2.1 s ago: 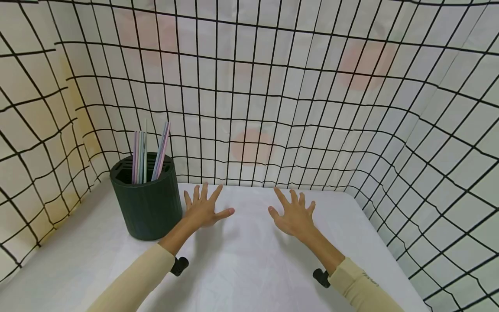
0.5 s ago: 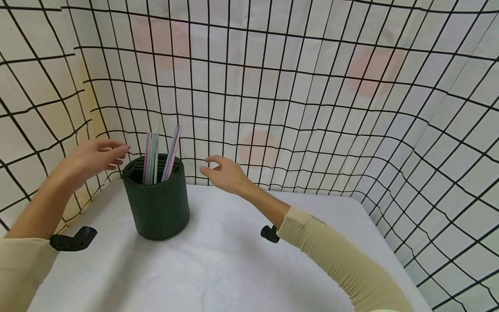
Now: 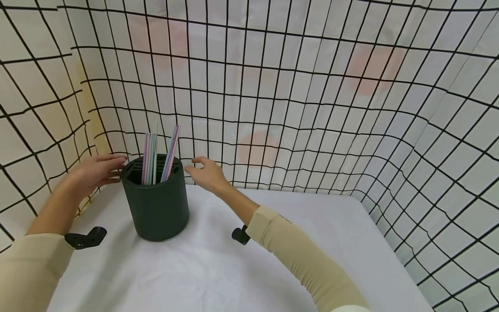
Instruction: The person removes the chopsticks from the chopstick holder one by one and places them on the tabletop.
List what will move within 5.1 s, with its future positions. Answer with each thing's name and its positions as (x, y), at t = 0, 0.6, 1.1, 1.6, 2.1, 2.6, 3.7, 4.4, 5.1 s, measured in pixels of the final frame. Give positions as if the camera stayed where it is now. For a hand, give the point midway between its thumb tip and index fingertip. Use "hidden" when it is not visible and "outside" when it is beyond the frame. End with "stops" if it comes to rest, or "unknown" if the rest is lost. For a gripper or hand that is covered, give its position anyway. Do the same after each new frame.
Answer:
dark green chopstick holder: (157, 198) (157, 199) (157, 199) (169, 201) (204, 204) (235, 207) (250, 208) stops
left hand: (132, 158) (137, 164) (136, 165) (150, 168) (186, 172) (218, 175) (235, 176) stops
right hand: (193, 163) (184, 166) (182, 167) (196, 168) (231, 173) (262, 177) (278, 180) (278, 180) (280, 169)

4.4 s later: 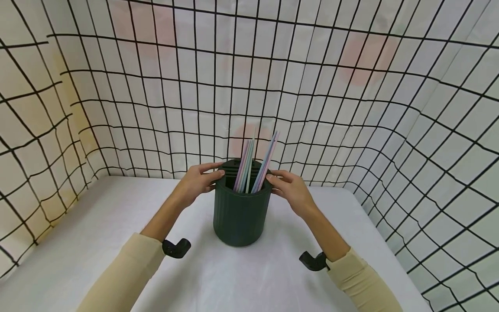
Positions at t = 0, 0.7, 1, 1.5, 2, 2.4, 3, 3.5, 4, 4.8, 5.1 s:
pink chopstick: (269, 162) (269, 162) (266, 162) (266, 162) (270, 157) (292, 132) (338, 149) (353, 184) (359, 220) (356, 233) (355, 232)
right hand: (271, 174) (273, 163) (271, 165) (271, 165) (280, 147) (305, 122) (342, 137) (356, 175) (360, 209) (354, 222) (353, 223)

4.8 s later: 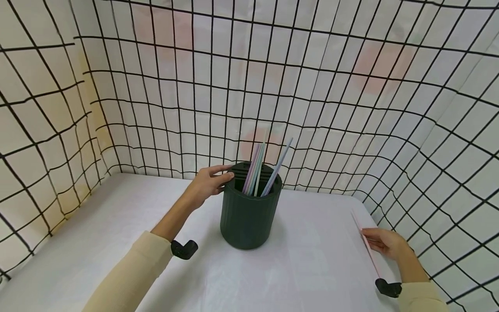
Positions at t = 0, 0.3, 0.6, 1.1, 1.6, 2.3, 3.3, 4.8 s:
purple chopstick: (278, 167) (278, 167) (278, 167) (278, 167) (278, 167) (278, 167) (280, 165) (348, 177)
right hand: (364, 231) (362, 231) (363, 231) (359, 218) (328, 184) (284, 170) (282, 169) (350, 164)

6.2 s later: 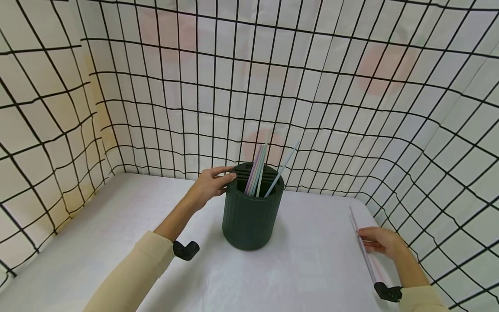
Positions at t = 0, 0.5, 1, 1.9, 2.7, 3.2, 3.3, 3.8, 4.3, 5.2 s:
light blue chopstick: (283, 168) (283, 168) (283, 168) (283, 168) (283, 168) (283, 168) (283, 168) (283, 169) (288, 163) (346, 152)
right hand: (359, 233) (359, 235) (360, 236) (359, 229) (313, 182) (288, 173) (286, 173) (283, 174) (290, 163) (353, 143)

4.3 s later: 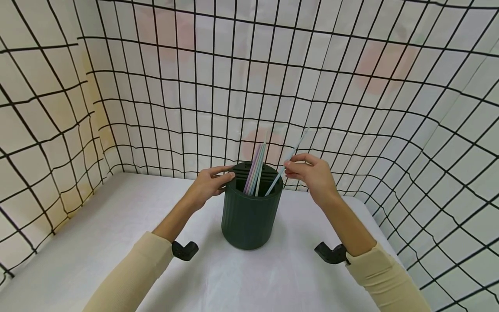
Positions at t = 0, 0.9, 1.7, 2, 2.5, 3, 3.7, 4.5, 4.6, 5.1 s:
light blue chopstick: (287, 162) (345, 151) (360, 208) (357, 230) (353, 243) (352, 245) (352, 246) (353, 251) stops
right hand: (289, 162) (352, 143) (360, 191) (353, 210) (350, 229) (348, 231) (349, 233) (328, 193) (320, 185) (277, 168)

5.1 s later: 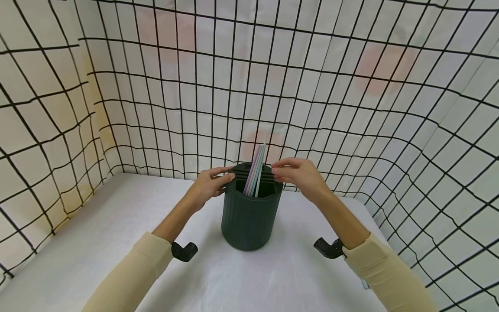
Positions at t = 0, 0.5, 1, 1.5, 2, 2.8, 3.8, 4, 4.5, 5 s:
pale green chopstick: (260, 167) (260, 167) (262, 168) (267, 164) (295, 141) (338, 180) (344, 238) (346, 243) stops
right hand: (277, 169) (264, 171) (265, 171) (273, 157) (302, 131) (342, 167) (343, 225) (344, 230) (344, 234) (345, 235)

